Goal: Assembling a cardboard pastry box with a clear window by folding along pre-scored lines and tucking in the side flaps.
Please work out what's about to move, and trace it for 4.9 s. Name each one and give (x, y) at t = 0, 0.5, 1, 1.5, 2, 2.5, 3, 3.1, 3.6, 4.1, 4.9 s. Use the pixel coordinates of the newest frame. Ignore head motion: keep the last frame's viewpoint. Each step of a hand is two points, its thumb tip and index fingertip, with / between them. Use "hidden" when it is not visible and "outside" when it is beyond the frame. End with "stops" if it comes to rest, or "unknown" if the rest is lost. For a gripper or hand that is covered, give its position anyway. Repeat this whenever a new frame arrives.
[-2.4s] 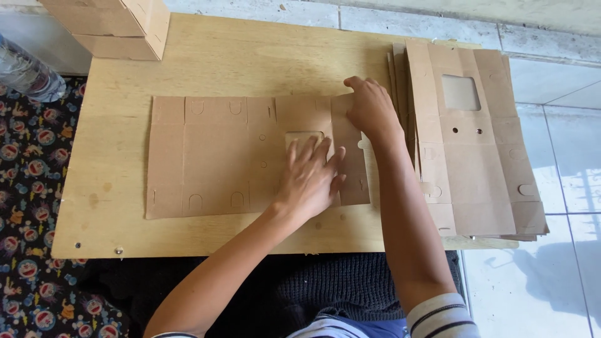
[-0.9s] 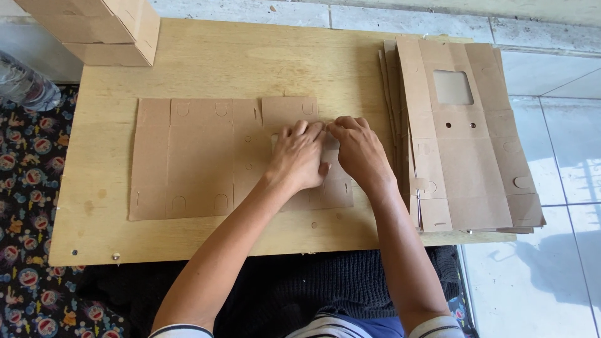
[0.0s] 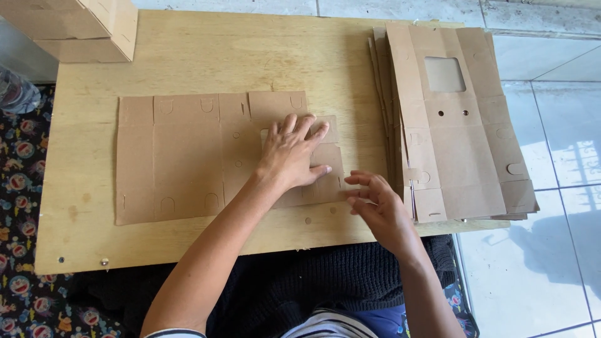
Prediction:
left hand: (324, 169)/(322, 129) (324, 166)/(323, 129) (313, 158)/(322, 131) (311, 171)/(321, 134) (318, 162)/(319, 123) (317, 159)/(317, 126) (316, 157)/(316, 126) (316, 156)/(316, 125) (301, 132)/(301, 131) (293, 81)/(288, 88) (292, 147)/(288, 128)
right hand: (351, 202)/(346, 180) (367, 194)/(370, 170) (340, 192)/(331, 188) (338, 157)/(335, 144) (329, 167)/(326, 149) (326, 164)/(331, 138) (323, 153)/(326, 125) (323, 158)/(325, 131) (328, 153)/(313, 123) (320, 152)/(298, 124) (328, 142)/(317, 124)

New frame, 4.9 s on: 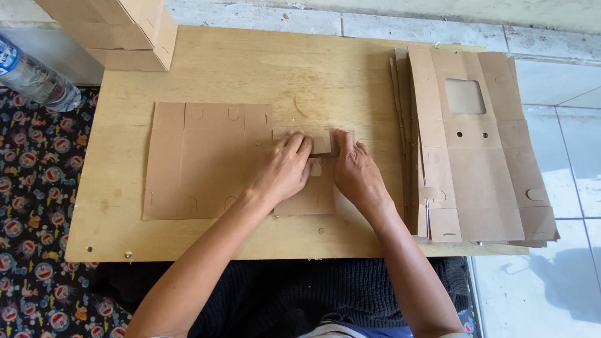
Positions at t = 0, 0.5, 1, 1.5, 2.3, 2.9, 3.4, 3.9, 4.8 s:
left hand: (309, 158)/(307, 139) (299, 164)/(308, 137) (305, 164)/(307, 135) (305, 167)/(301, 137) (301, 179)/(308, 170) (303, 170)/(308, 133) (304, 170)/(321, 139) (308, 178)/(322, 141) (326, 166)/(322, 138)
right hand: (345, 155)/(335, 137) (316, 153)/(320, 128) (316, 153)/(315, 128) (316, 152)/(309, 128) (323, 148)/(310, 128) (324, 135)/(317, 132) (334, 141)/(322, 126) (344, 149)/(333, 128) (333, 175)/(339, 147)

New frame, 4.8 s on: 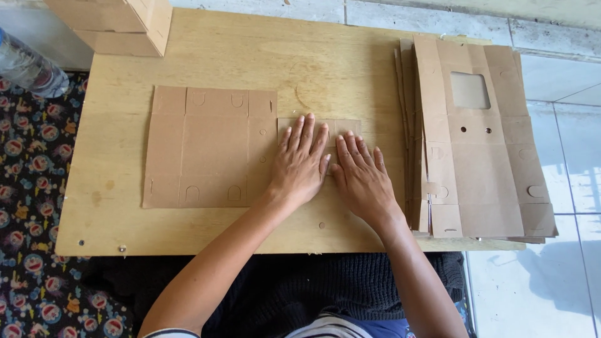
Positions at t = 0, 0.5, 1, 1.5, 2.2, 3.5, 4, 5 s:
brown cardboard pastry box blank with window: (255, 147) (257, 146) (271, 149) (276, 152) stops
left hand: (326, 156)/(323, 128) (314, 154)/(317, 127) (314, 161)/(312, 125) (278, 95)/(278, 92) (274, 134)/(286, 121) (291, 200)/(292, 170) (286, 198)/(304, 192) (286, 159)/(283, 129)
right hand: (334, 166)/(340, 138) (323, 155)/(329, 124) (322, 156)/(326, 124) (303, 157)/(295, 130) (301, 156)/(291, 132) (305, 155)/(288, 127) stops

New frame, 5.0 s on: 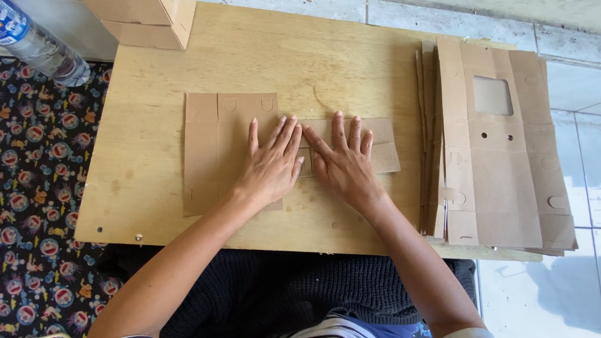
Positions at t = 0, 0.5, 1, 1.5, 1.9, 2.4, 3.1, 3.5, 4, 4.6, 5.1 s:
brown cardboard pastry box blank with window: (290, 148) (293, 148) (300, 147) (303, 146) (304, 145) (304, 144) (306, 145) (305, 144) (304, 141) (299, 128) (294, 131)
left hand: (298, 158)/(297, 128) (302, 161)/(300, 125) (308, 161)/(303, 127) (264, 90)/(264, 86) (272, 80)/(260, 89) (274, 139)/(271, 119) (285, 160)/(277, 131) (282, 161)/(273, 127) (287, 156)/(281, 124) (277, 156)/(271, 148) (290, 166)/(276, 149)
right hand: (318, 155)/(304, 125) (314, 160)/(308, 127) (314, 160)/(306, 127) (302, 163)/(298, 131) (302, 160)/(298, 130) (301, 160)/(296, 128) (296, 158)/(288, 131) (294, 158)/(287, 130) (301, 146)/(295, 119) (350, 143)/(361, 116) (372, 161)/(368, 140)

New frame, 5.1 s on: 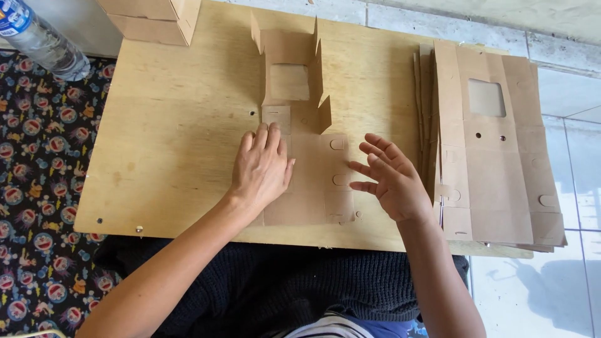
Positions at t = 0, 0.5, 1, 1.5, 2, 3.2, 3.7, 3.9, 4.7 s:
left hand: (290, 161)/(276, 144) (299, 166)/(286, 151) (297, 170)/(318, 135) (303, 167)/(309, 141) (320, 174)/(306, 138) (323, 169)/(321, 137) (325, 169)/(322, 138) (324, 165)/(321, 138) (324, 180)/(323, 147)
right hand: (370, 156)/(367, 137) (357, 156)/(348, 139) (321, 167)/(314, 152) (331, 178)/(322, 158) (328, 174)/(320, 146) (378, 182)/(377, 155) (359, 192)/(353, 164) (344, 199)/(339, 176) (357, 198)/(340, 159)

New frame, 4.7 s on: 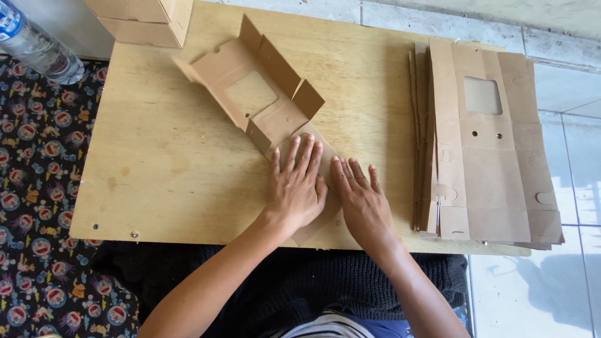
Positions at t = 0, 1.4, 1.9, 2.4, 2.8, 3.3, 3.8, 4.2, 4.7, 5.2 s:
brown cardboard pastry box blank with window: (284, 130) (254, 132) (254, 132) (255, 134) (254, 134) (253, 138) (264, 123) (306, 110) (319, 110) (320, 112)
left hand: (319, 180)/(318, 146) (331, 151)/(336, 126) (332, 153)/(338, 127) (335, 155)/(340, 128) (339, 159)/(338, 127) (346, 164)/(337, 127) (333, 162)/(344, 136) (323, 177)/(350, 154) (295, 170)/(327, 159) (305, 171)/(313, 157)
right hand: (353, 197)/(335, 158) (349, 189)/(339, 176) (351, 182)/(340, 183) (357, 145)/(352, 140) (359, 151)/(348, 126) (352, 146)/(342, 113) (353, 160)/(350, 135) (352, 191)/(353, 177) (351, 198)/(354, 178) (362, 193)/(365, 173)

